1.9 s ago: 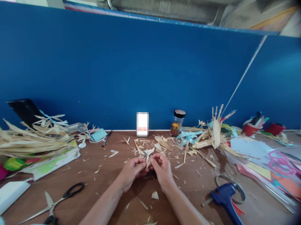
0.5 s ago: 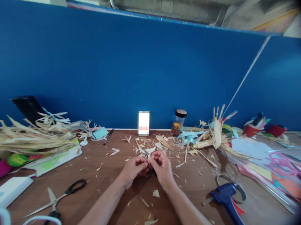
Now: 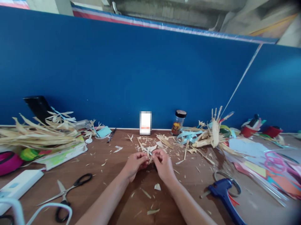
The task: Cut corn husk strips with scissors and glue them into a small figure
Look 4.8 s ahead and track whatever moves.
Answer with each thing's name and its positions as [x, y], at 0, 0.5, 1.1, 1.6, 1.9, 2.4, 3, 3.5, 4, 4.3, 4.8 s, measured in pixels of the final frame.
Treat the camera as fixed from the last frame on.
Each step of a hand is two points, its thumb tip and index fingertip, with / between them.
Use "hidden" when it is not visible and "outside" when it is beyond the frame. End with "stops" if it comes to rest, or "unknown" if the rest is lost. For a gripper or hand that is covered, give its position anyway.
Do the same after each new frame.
blue hot glue gun: [222, 190] [222, 190] [226, 190] outside [283, 194] [208, 166] [173, 168] [173, 168] [172, 168] [174, 167] [177, 163]
narrow corn husk strip: [149, 155] [147, 152] [148, 152] [148, 152] [148, 152] [153, 153] [153, 154] [152, 155] [152, 155] [155, 155] [152, 154]
small corn husk piece: [151, 160] [150, 172] stops
left hand: [149, 157]/[148, 157] [149, 157]/[148, 156] [149, 158]/[148, 155] [148, 158]/[148, 155] [149, 158]/[148, 155] [153, 159]/[152, 158] stops
right hand: [154, 155]/[153, 154] [165, 175]/[161, 165] [237, 210]/[234, 197] outside/[300, 204] [297, 203]/[281, 195] [212, 177]/[207, 183] [176, 176]/[171, 185] [175, 176]/[170, 183] [175, 176]/[171, 185] [177, 175]/[173, 187] [184, 168]/[179, 187]

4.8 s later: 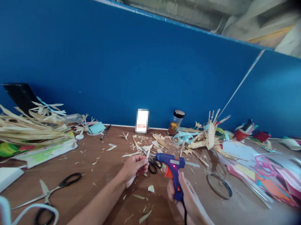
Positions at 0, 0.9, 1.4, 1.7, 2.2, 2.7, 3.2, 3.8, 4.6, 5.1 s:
blue hot glue gun: [173, 165] [167, 169] [167, 170] [167, 170] [167, 169] [167, 169] [166, 170] [169, 170] [199, 165] [208, 168]
right hand: [181, 171]/[174, 191] [173, 175]/[162, 176] [172, 176]/[162, 178] [172, 176]/[162, 179] [172, 176]/[162, 182] [172, 176]/[163, 184] [170, 177]/[162, 186] [171, 176]/[162, 182] [206, 169]/[196, 177] [214, 172]/[205, 180]

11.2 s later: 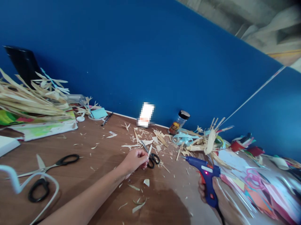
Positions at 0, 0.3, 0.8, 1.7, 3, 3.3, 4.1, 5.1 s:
blue hot glue gun: [207, 171] [206, 171] [205, 171] [203, 172] [204, 172] [207, 170] [178, 158] [169, 160]

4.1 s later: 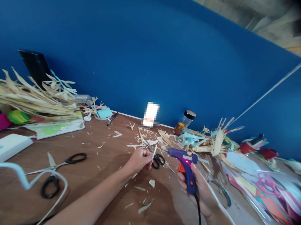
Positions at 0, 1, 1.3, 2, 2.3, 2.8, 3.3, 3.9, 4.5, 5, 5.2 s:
blue hot glue gun: [185, 159] [175, 161] [174, 160] [174, 160] [174, 160] [174, 160] [173, 161] [175, 160] [184, 170] [220, 199] [221, 199]
right hand: [190, 162]/[179, 168] [181, 165]/[169, 172] [179, 165]/[169, 172] [178, 165]/[170, 174] [178, 166]/[170, 174] [177, 166]/[170, 174] [176, 168]/[170, 176] [177, 166]/[171, 175] [187, 181]/[187, 171] [222, 213]/[227, 215] [220, 214]/[227, 212]

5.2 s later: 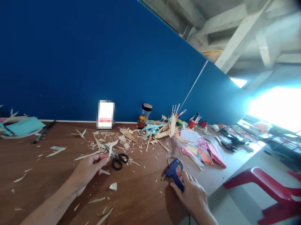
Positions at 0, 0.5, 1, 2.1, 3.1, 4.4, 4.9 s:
narrow corn husk strip: [111, 151] [107, 147] [90, 140] [102, 145] [105, 146] [105, 151] [108, 153]
small corn husk piece: [105, 172] [105, 172] [105, 172] [107, 150] [106, 149] [108, 150] [108, 151]
left hand: [110, 157]/[110, 159] [107, 153]/[108, 155] [92, 147]/[94, 148] [103, 150]/[103, 155] [106, 152]/[107, 156] [110, 155]/[107, 160] [111, 156]/[108, 161]
right hand: [175, 181]/[179, 176] [167, 179]/[171, 175] [112, 168]/[112, 170] [112, 148]/[112, 148] [107, 148]/[113, 147] [106, 152]/[111, 148] [107, 150]/[110, 146]

